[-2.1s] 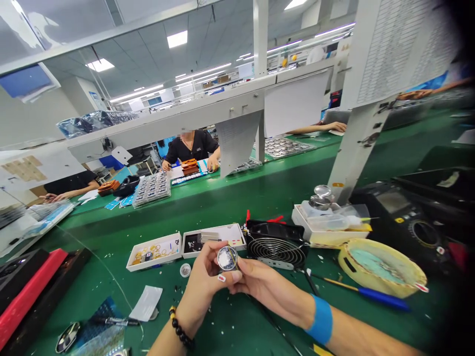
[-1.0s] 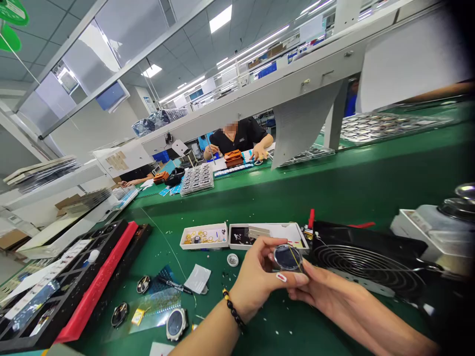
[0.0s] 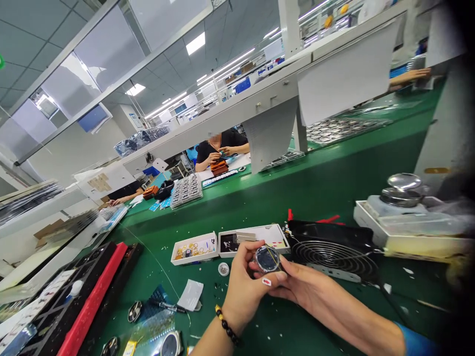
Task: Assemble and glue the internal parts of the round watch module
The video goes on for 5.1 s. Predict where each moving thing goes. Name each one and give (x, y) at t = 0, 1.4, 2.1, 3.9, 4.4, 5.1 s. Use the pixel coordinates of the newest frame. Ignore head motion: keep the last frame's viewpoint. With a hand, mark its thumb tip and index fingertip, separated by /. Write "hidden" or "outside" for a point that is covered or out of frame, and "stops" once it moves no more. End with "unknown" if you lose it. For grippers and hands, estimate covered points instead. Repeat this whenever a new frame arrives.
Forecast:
left hand: (289, 277)/(265, 247) (295, 286)/(264, 246) (294, 285)/(265, 248) (286, 278)/(263, 246) (290, 283)/(267, 245) (269, 263)/(268, 246)
right hand: (279, 255)/(257, 262) (278, 256)/(258, 261) (277, 257)/(259, 263) (278, 263)/(276, 259) (278, 263)/(275, 258) (272, 264)/(274, 268)

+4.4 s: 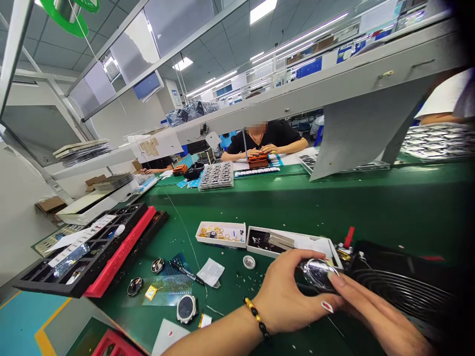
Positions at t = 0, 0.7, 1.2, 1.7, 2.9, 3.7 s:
left hand: (355, 310)/(326, 257) (327, 277)/(327, 258) (324, 279)/(323, 261) (322, 276)/(320, 258) (322, 280)/(322, 255) (330, 291)/(323, 253)
right hand: (329, 280)/(320, 272) (326, 279)/(320, 282) (323, 278)/(311, 280) (324, 276)/(320, 298) (331, 279)/(315, 275) (342, 274)/(317, 279)

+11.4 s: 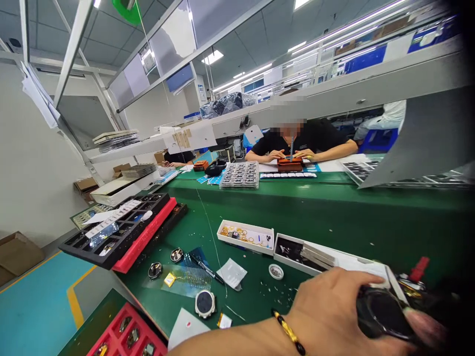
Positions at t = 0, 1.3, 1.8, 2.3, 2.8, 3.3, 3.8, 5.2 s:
round watch module: (386, 312) (388, 315) (396, 316) (397, 315) (404, 321) (410, 324) (397, 310) (394, 304)
left hand: (416, 355)/(386, 283) outside/(392, 298) outside/(401, 292) outside/(405, 296) outside/(414, 301) outside/(421, 303) (394, 339)/(389, 285) outside/(382, 282)

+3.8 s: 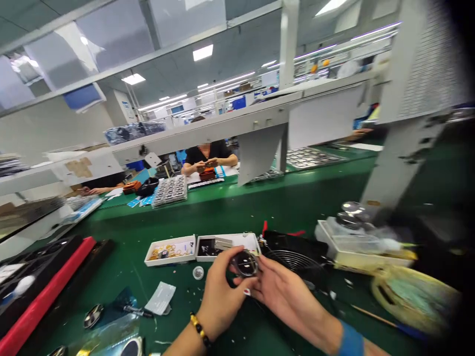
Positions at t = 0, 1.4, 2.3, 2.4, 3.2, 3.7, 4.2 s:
left hand: (250, 282)/(243, 249) (262, 280)/(241, 248) stops
right hand: (258, 257)/(241, 255) (253, 263)/(239, 255) (253, 265)/(239, 258) (253, 265)/(240, 258) (253, 262)/(239, 260) stops

